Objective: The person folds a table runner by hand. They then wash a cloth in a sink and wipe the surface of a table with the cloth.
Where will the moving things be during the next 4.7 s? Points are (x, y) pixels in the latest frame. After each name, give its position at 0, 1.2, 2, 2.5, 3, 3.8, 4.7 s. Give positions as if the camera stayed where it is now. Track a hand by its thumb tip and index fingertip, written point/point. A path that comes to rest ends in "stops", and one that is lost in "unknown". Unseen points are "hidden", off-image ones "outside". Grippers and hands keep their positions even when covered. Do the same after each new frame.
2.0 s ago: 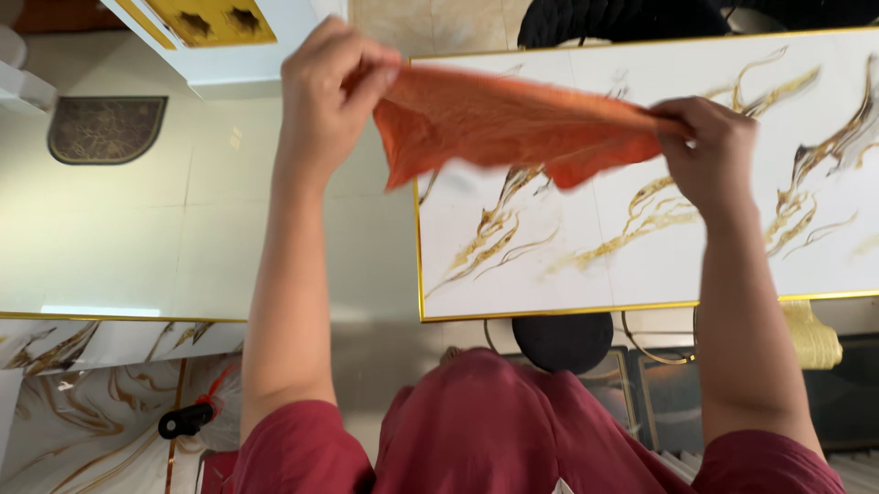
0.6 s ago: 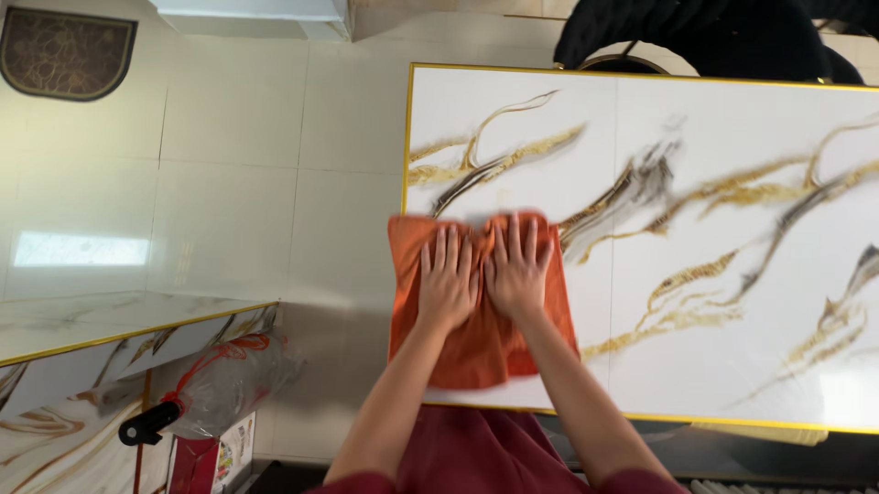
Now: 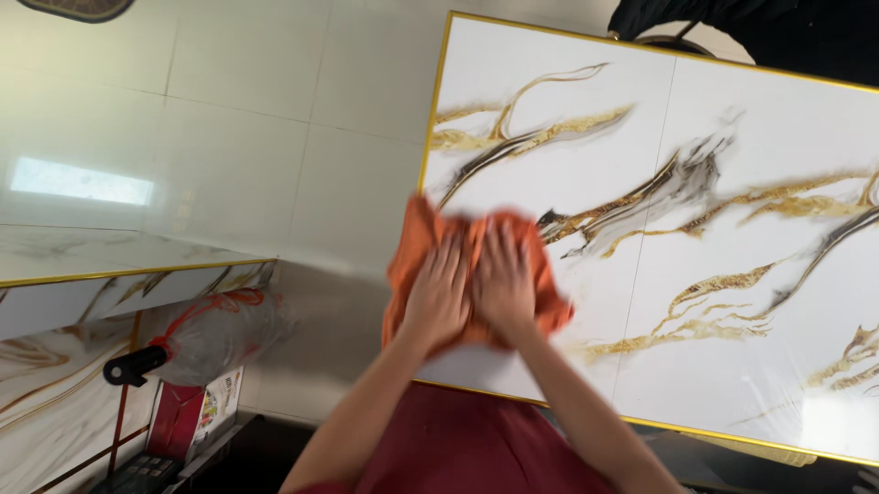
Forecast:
orange cloth: (471, 277) (465, 177) (415, 328) (447, 217) (482, 161) (517, 305) (550, 315)
left hand: (466, 291)/(460, 247) (444, 162)/(453, 134) (403, 338)/(415, 304) (456, 191)/(457, 155) (499, 136)/(514, 101) (510, 338)/(540, 338) (547, 316)/(582, 306)
right hand: (471, 272)/(484, 238) (463, 152)/(485, 123) (414, 335)/(437, 312) (470, 194)/(498, 170) (514, 137)/(546, 124) (528, 306)/(564, 325) (550, 332)/(584, 345)

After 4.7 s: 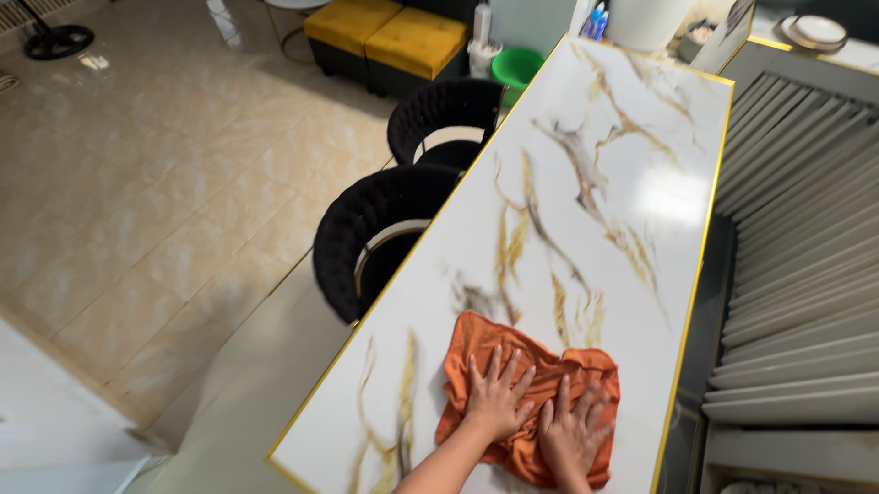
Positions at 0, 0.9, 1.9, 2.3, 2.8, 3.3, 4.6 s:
orange cloth: (530, 398) (406, 387) (480, 451) (545, 367) (580, 270) (575, 302) (444, 432)
left hand: (530, 405)/(531, 366) (388, 371)/(372, 344) (494, 477)/(495, 431) (556, 367)/(565, 332) (593, 261)/(595, 230) (582, 313)/(582, 273) (429, 433)/(433, 397)
right hand: (547, 404)/(568, 377) (396, 358)/(406, 329) (528, 473)/(568, 456) (566, 344)/(618, 345) (601, 246)/(641, 243) (591, 303)/(621, 287) (436, 432)/(470, 404)

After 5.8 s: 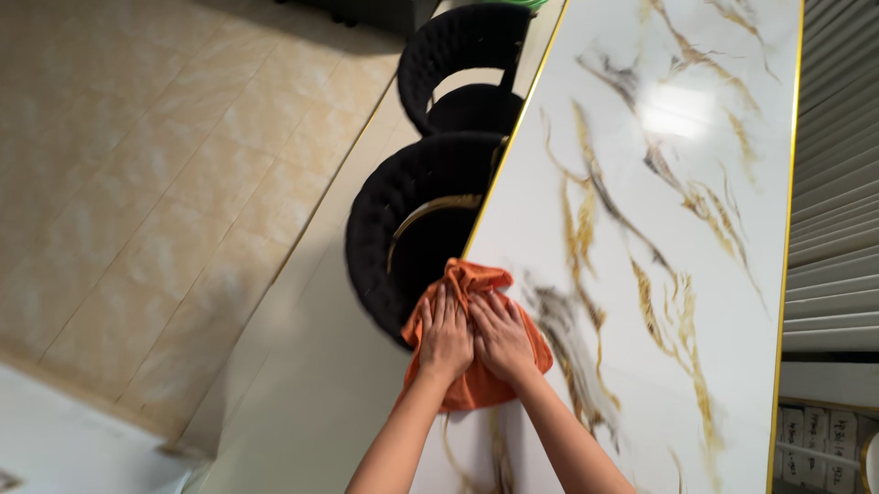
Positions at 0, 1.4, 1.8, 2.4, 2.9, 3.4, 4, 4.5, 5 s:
orange cloth: (474, 336) (574, 287) (449, 406) (440, 307) (443, 325) (487, 398) (734, 485) outside (674, 481)
left hand: (471, 327)/(456, 295) (530, 431)/(538, 399) (382, 396)/(376, 364) outside/(299, 492) outside outside outside outside outside
right hand: (477, 334)/(472, 302) (529, 265)/(557, 236) (387, 422)/(378, 404) (383, 355)/(385, 307) (387, 372)/(360, 354) (508, 478)/outside outside outside outside

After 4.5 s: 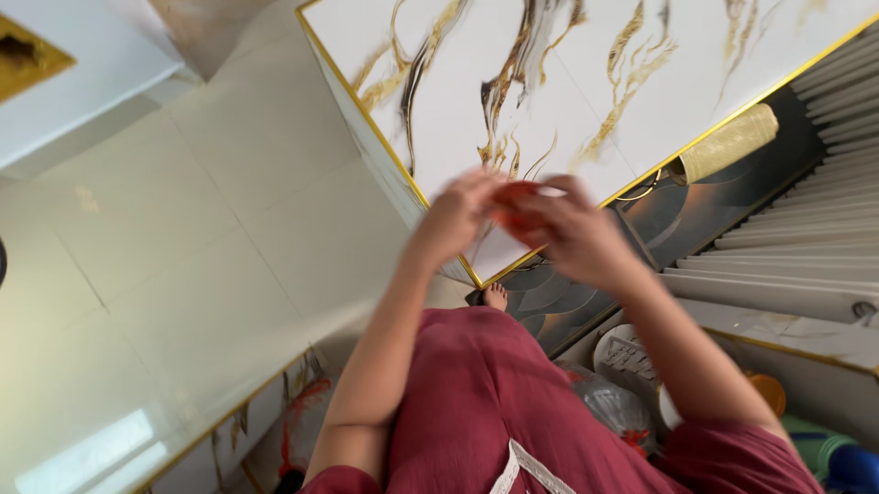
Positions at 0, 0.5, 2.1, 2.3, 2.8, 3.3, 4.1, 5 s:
orange cloth: (519, 210) (499, 243) (484, 198) (455, 222) (510, 153) (510, 79) (367, 56) outside
left hand: (494, 203)/(509, 179) (462, 218)/(442, 195) (445, 227)/(418, 211) (454, 209)/(427, 192) (463, 194)/(438, 167) (420, 216)/(386, 199) (449, 176)/(413, 153) (424, 117)/(390, 90)
right hand: (535, 238)/(522, 207) (498, 275)/(478, 274) (511, 215)/(497, 198) (473, 240)/(455, 227) (542, 170)/(532, 148) (512, 117)/(501, 88) (367, 73)/(345, 50) (541, 19)/(528, 7)

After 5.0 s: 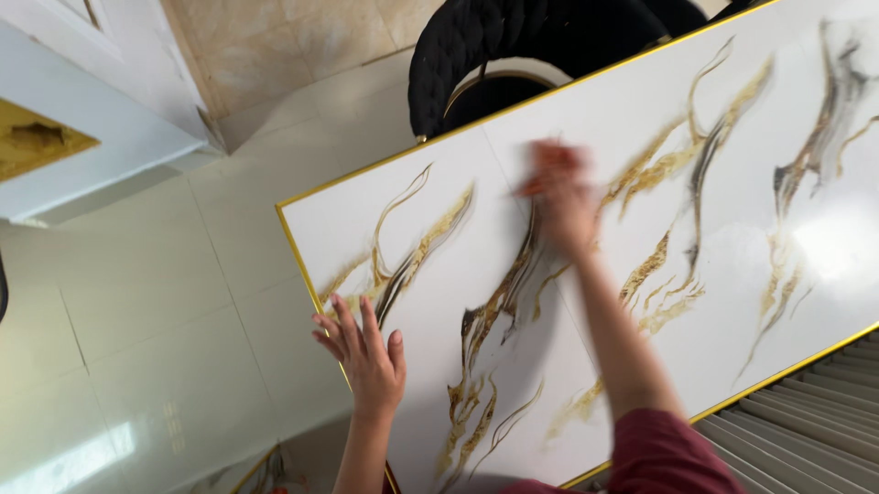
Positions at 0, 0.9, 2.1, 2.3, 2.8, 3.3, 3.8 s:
orange cloth: (552, 167) (736, 231) (652, 349) (866, 297) (664, 320) (685, 312) (809, 260)
left hand: (397, 332)/(363, 298) (502, 361)/(466, 330) (602, 375)/(566, 346) (601, 374)/(567, 350) (655, 349)/(620, 323) (771, 288)/(737, 269) (790, 254)/(760, 235)
right hand: (551, 194)/(540, 176) (711, 233)/(712, 202) (660, 373)/(644, 344) (841, 284)/(830, 260) (664, 350)/(644, 325) (695, 303)/(683, 285) (808, 270)/(788, 261)

